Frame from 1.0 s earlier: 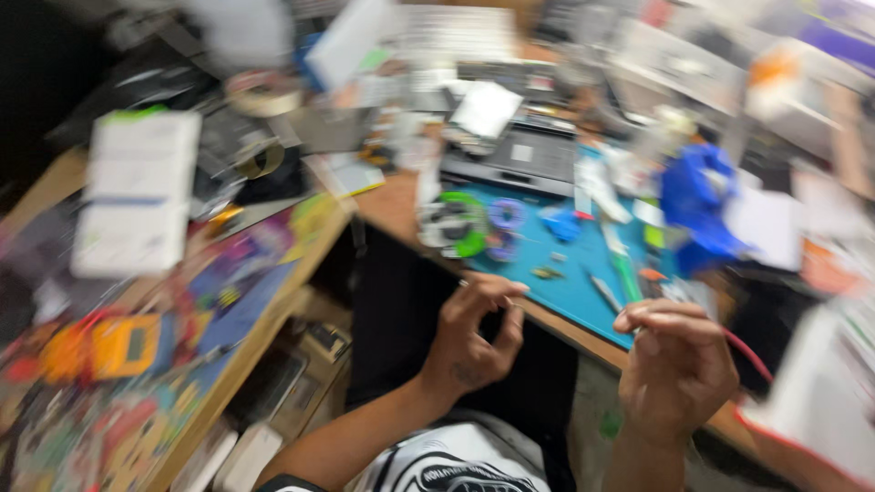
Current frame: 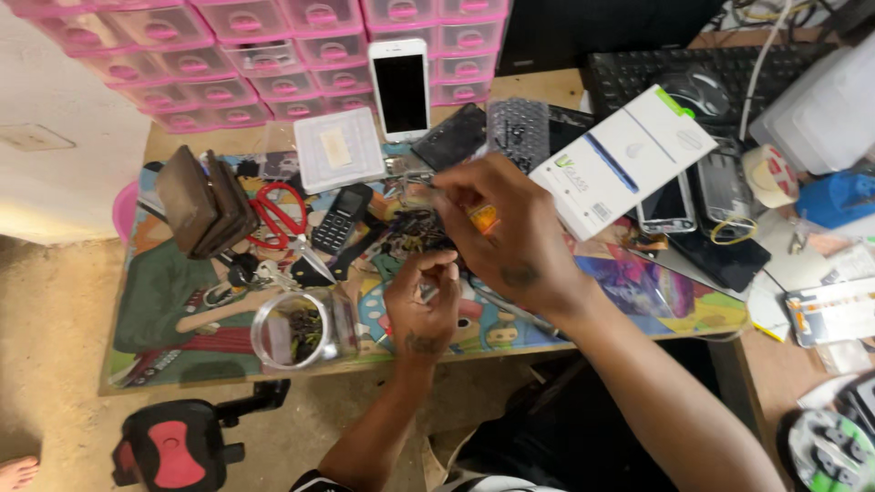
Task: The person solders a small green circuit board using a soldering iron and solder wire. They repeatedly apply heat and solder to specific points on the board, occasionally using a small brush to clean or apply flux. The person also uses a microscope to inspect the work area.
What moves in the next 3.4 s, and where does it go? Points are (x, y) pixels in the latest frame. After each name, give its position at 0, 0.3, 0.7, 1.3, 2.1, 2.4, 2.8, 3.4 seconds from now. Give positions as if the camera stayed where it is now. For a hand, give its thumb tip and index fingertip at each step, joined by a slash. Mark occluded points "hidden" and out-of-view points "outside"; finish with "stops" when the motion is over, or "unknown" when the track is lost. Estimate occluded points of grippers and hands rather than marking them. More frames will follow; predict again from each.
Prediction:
white smartphone: (401, 90) (401, 90) (401, 90) (338, 104) (346, 157) stops
small clear plastic drawer with pink handle: (472, 7) (472, 7) (472, 7) (472, 7) (472, 7) (470, 4) (490, 41) (493, 46)
left hand: (451, 267)/(451, 253) (459, 376)/(458, 352) (448, 330)/(445, 322) (437, 308)/(435, 301) stops
right hand: (446, 207)/(444, 185) (371, 189)/(373, 163) (455, 102)/(462, 85) (352, 99)/(347, 83) (445, 69)/(439, 56) (484, 22)/(484, 14) (505, 92)/(502, 86) (510, 104)/(503, 96)

